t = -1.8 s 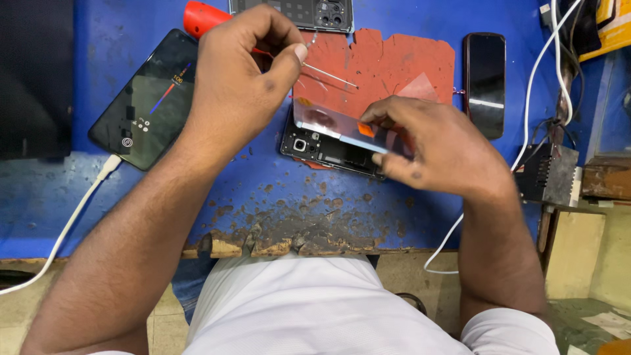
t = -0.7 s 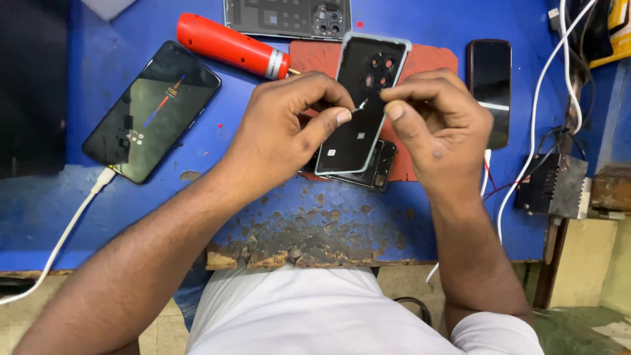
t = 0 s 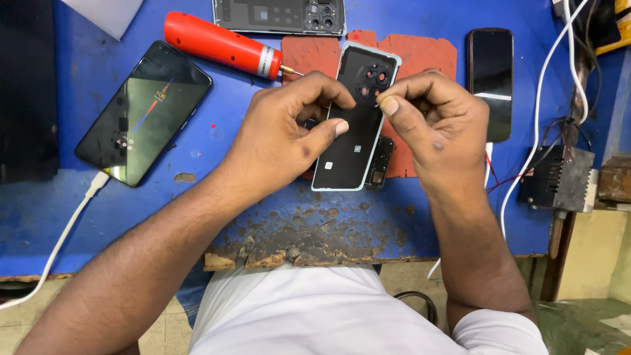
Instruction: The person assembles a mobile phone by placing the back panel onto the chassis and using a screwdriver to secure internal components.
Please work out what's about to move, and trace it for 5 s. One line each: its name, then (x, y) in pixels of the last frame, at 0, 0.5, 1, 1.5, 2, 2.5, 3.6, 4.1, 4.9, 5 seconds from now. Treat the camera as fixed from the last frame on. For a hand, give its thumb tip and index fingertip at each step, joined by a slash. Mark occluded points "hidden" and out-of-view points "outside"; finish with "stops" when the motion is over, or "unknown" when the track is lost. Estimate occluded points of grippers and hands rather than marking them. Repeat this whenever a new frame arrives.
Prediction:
black phone back panel with light blue rim: (354, 117) (329, 178) (309, 212) (309, 214) (309, 215) (363, 171) (377, 174) stops
small silver phone side button: (363, 124) (354, 153) (346, 183) (344, 183) (348, 183) (366, 144) (363, 140) (360, 136) hidden hidden
left hand: (345, 126)/(348, 104) (330, 151)/(349, 139) (319, 189)/(330, 185) (318, 188)/(325, 192) (318, 189)/(324, 191) (346, 162)/(353, 138) (347, 173)/(361, 148) stops
right hand: (389, 101)/(389, 97) (386, 132)/(403, 117) (357, 183)/(359, 179) (356, 182)/(355, 179) (365, 182)/(368, 180) (371, 152)/(384, 154) (361, 154)/(381, 149) (352, 157)/(372, 148) (350, 153)/(367, 147) (349, 153)/(365, 144)

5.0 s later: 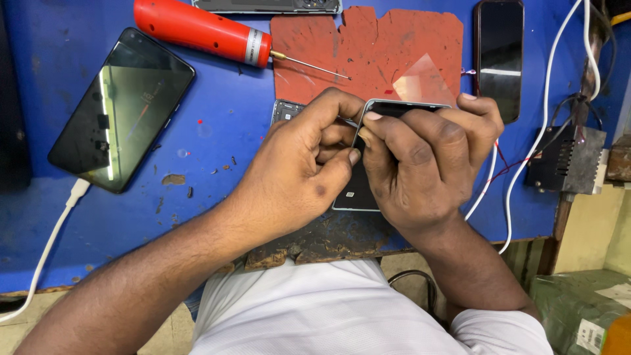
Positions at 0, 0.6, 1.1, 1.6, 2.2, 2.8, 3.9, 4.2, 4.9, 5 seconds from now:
black phone back panel with light blue rim: (387, 156) (365, 157) (360, 159) (362, 158) (362, 156) (364, 156) (364, 156) (363, 156) (359, 157) (357, 158)
left hand: (349, 154)/(367, 123) (343, 147)/(356, 119) (341, 145)/(357, 117) (342, 144)/(359, 117) stops
right hand: (355, 132)/(375, 121) (384, 139)/(378, 110) (379, 139)/(373, 114) (380, 141)/(374, 112) (383, 141)/(377, 111) (384, 135)/(381, 106) (378, 138)/(373, 107) (378, 134)/(374, 105) (374, 134)/(368, 103) (374, 135)/(368, 102)

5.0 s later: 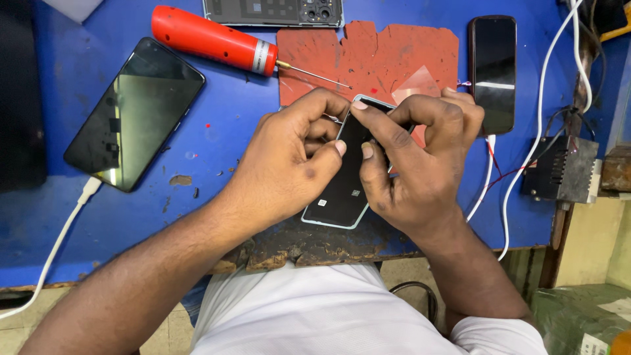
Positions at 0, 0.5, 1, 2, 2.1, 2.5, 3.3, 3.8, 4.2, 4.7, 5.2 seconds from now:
black phone back panel with light blue rim: (352, 162) (352, 159) (346, 161) (345, 162) (348, 161) (366, 157) (336, 189) (331, 194) (337, 190) (340, 191) (342, 192)
left hand: (339, 145)/(351, 122) (340, 134)/(346, 112) (343, 115)/(344, 109) (343, 108)/(348, 111) (345, 109)/(349, 109) (346, 128)/(360, 100) (341, 166)/(336, 149) (335, 163)/(335, 154) (345, 173)/(334, 157) (345, 173)/(341, 155) (347, 178)/(345, 158)
right hand: (368, 141)/(360, 109) (380, 149)/(357, 106) (369, 161)/(357, 101) (384, 169)/(370, 106) (382, 171)/(372, 105) (364, 166)/(381, 116) (357, 226)/(353, 154) (387, 190)/(382, 160) (374, 190)/(364, 154) (368, 196)/(352, 162) (368, 200)/(353, 164)

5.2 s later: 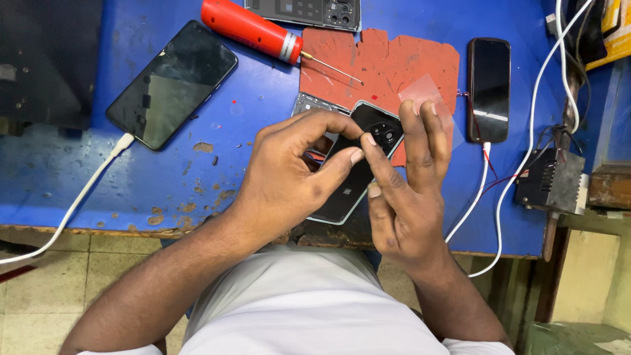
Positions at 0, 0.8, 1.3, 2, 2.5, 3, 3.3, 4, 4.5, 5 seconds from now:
black phone back panel with light blue rim: (351, 164) (347, 168) (345, 177) (348, 180) (348, 178) (347, 179) (342, 181) (344, 193) stops
left hand: (356, 151)/(356, 133) (346, 148)/(345, 139) (352, 158)/(353, 149) (362, 170)/(358, 155) (361, 171)/(357, 154) (353, 165)/(352, 156) (352, 170)/(349, 158) (348, 174)/(345, 140) (352, 171)/(348, 136) (351, 168)/(348, 135)
right hand: (373, 178)/(362, 140) (376, 176)/(365, 146) (378, 158)/(388, 145) (370, 165)/(382, 159) (371, 163)/(384, 158) (372, 162)/(385, 158) (376, 159)/(386, 157) (364, 155)/(373, 147) stops

